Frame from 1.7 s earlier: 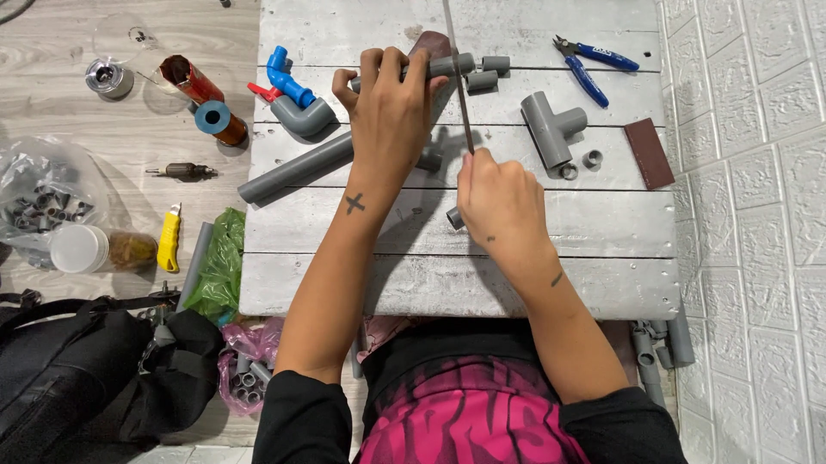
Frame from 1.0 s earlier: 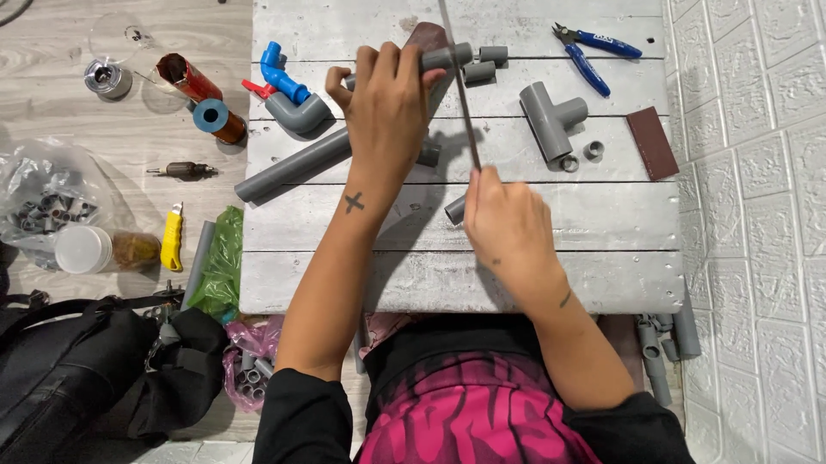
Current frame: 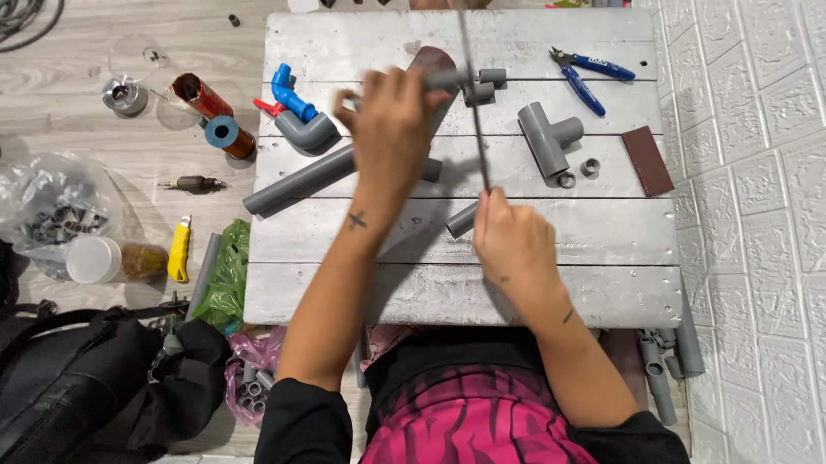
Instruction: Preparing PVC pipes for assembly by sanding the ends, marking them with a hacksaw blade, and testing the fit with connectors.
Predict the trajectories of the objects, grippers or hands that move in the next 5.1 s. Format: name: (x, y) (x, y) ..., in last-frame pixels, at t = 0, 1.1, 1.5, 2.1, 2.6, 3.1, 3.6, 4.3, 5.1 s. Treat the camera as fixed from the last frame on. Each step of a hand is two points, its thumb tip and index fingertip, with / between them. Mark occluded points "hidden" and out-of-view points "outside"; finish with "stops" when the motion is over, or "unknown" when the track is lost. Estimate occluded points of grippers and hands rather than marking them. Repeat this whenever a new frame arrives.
narrow gray PVC pipe: (410, 89) (461, 287) (442, 223) (452, 283) (433, 207) (414, 135) (413, 68) (433, 96) (433, 96)
hacksaw blade with black grip: (478, 129) (546, 196) (549, 208) (556, 229) (531, 166) (509, 94) (502, 53) (527, 108) (527, 108)
low white wooden table: (462, 147) (462, 147) (462, 147) (455, 164) (449, 120) (434, 57) (449, 105) stops
left hand: (445, 85)/(424, 81) (499, 295)/(487, 253) (456, 239)/(453, 204) (467, 289)/(474, 267) (448, 209)/(447, 188) (431, 136)/(425, 121) (421, 87)/(412, 34) (197, 355)/(246, 293) (354, 319)/(349, 307)
right hand: (486, 199)/(490, 206) (567, 266)/(565, 273) (573, 284)/(564, 285) (559, 298)/(548, 317) (535, 225)/(523, 239) (522, 164)/(504, 150) (515, 79)/(515, 49) (406, 271)/(375, 216) (601, 325)/(599, 309)

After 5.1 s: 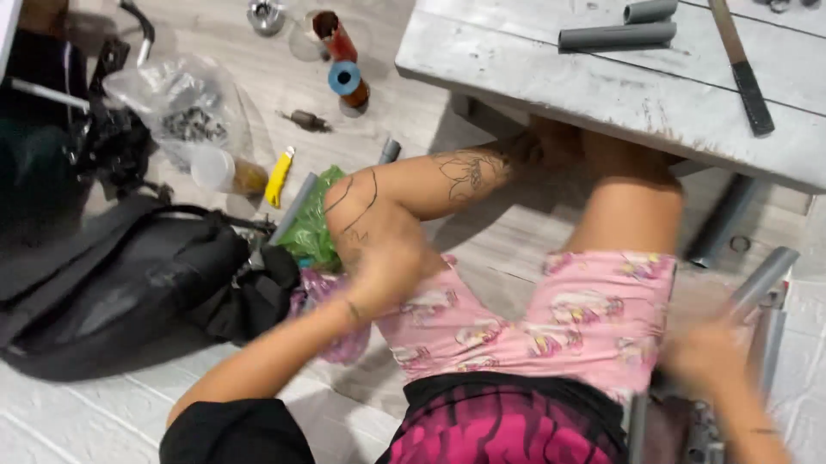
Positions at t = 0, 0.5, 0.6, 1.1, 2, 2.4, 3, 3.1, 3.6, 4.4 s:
narrow gray PVC pipe: (617, 36) (617, 36) (617, 36) (617, 36) (617, 36) (617, 36) (617, 36) (617, 36) (536, 194) (458, 135)
hacksaw blade with black grip: (727, 32) (727, 32) (727, 32) (727, 32) (727, 32) (727, 32) (727, 32) (727, 32) (663, 144) (647, 238)
low white wooden table: (626, 39) (626, 39) (626, 39) (626, 39) (604, 16) (563, 74) (581, 100) stops
left hand: (423, 263)/(421, 250) (428, 290)/(427, 257) (437, 305)/(433, 278) (468, 274)/(485, 269) (387, 62)/(362, 35) (362, 106)/(343, 82) (390, 162)/(368, 134) (460, 192)/(455, 175) (529, 201)/(533, 185) (455, 135)/(460, 125)
right hand: (675, 345)/(679, 328) (581, 360)/(589, 348) (609, 312)/(632, 289) (587, 301)/(574, 287) (769, 179)/(804, 160) (740, 222)/(777, 210) (730, 263)/(780, 251) (669, 250)/(698, 239) (646, 232)/(664, 207) (629, 286)/(622, 288)

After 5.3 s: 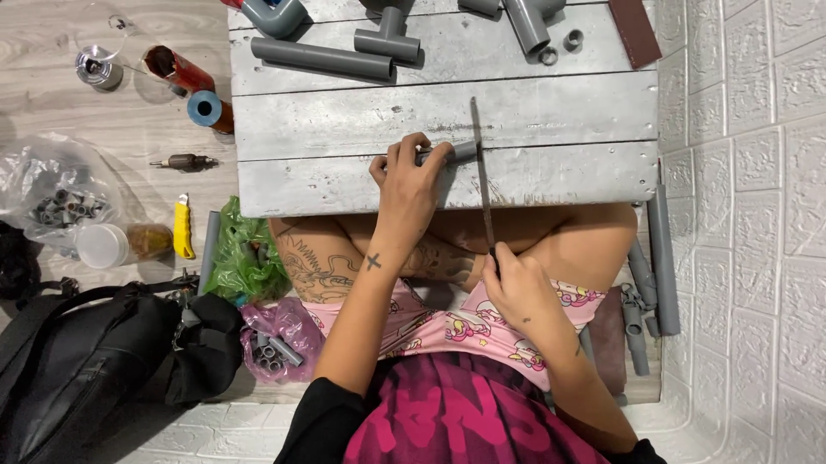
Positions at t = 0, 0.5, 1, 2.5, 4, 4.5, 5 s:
hacksaw blade with black grip: (484, 191) (491, 198) (496, 236) (467, 252) (458, 264) (456, 263) (439, 196)
right hand: (488, 262)/(496, 270) (483, 254)/(491, 263) (484, 258)/(493, 268) (477, 247)/(487, 256) (486, 271)/(497, 272) (488, 264)/(499, 264) (476, 190)/(484, 203)

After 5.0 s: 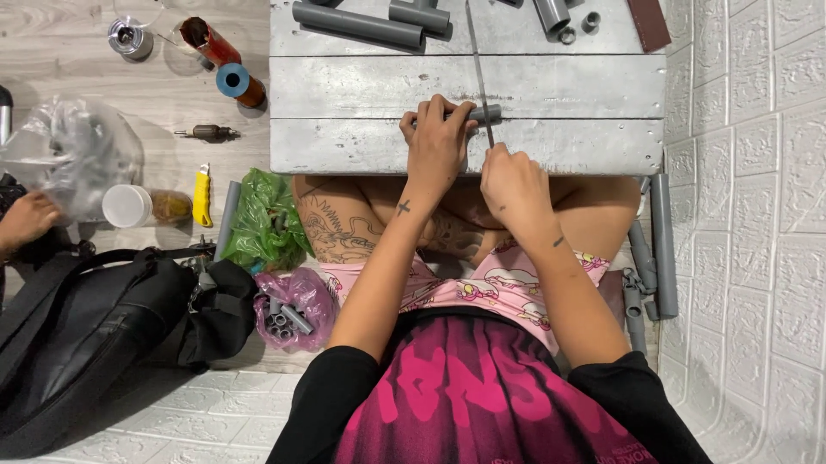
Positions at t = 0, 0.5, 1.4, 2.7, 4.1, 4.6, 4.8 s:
hacksaw blade with black grip: (483, 93) (491, 151) (488, 124) (498, 176) (494, 176) (488, 135) (486, 123)
right hand: (493, 152)/(499, 169) (496, 215)/(506, 220) (492, 189)/(501, 199) (504, 237)/(512, 247) (502, 233)/(511, 245) (500, 189)/(505, 209) (498, 175)/(502, 195)

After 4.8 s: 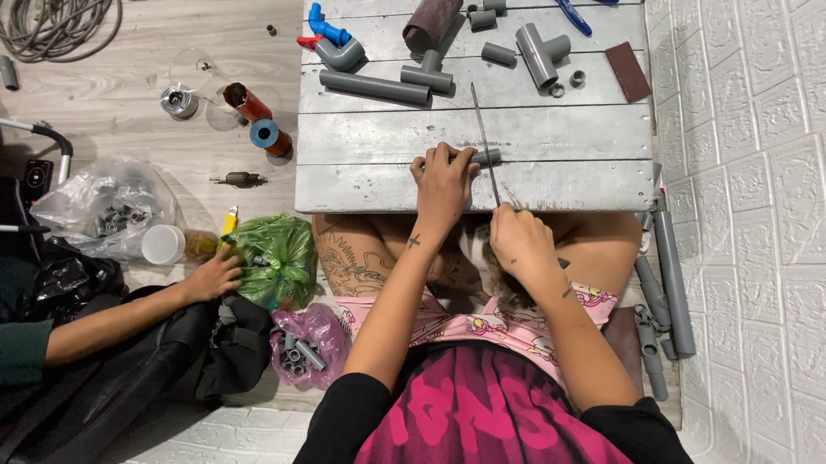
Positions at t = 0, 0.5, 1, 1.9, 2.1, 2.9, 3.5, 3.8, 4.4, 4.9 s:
hacksaw blade with black grip: (489, 162) (493, 188) (488, 166) (488, 159) (490, 165) (489, 163) (488, 166) (491, 169) (486, 157) (494, 185)
right hand: (502, 208)/(506, 228) (499, 238)/(511, 257) (496, 217)/(506, 236) (499, 204)/(507, 229) (499, 213)/(508, 238) (497, 217)/(506, 234) (498, 220)/(508, 238) (501, 219)/(513, 239) (501, 202)/(508, 227) (504, 236)/(516, 256)

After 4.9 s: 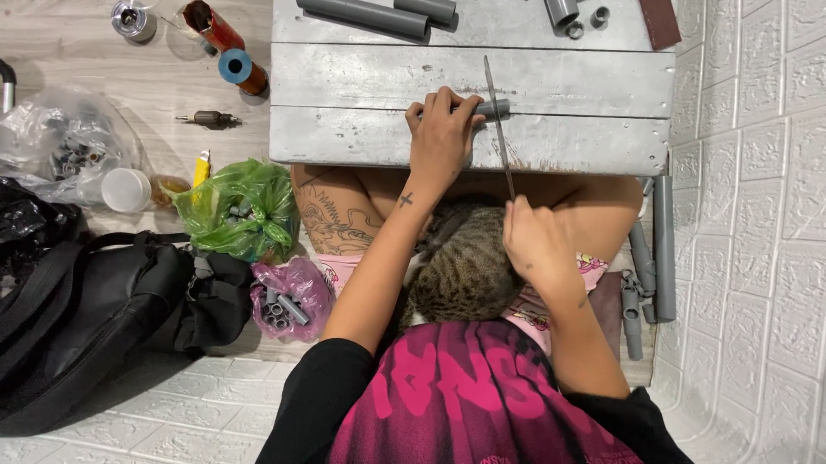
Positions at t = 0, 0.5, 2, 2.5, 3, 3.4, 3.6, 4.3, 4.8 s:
hacksaw blade with black grip: (502, 146) (503, 161) (498, 94) (500, 114) (504, 158) (501, 129) (505, 151) (500, 111) (505, 142)
right hand: (510, 203)/(520, 224) (509, 217)/(517, 231) (502, 159)/(505, 180) (504, 173)/(506, 192) (506, 210)/(513, 228) (505, 190)/(509, 210) (508, 206)/(515, 224) (504, 169)/(511, 185) (511, 196)/(518, 213)

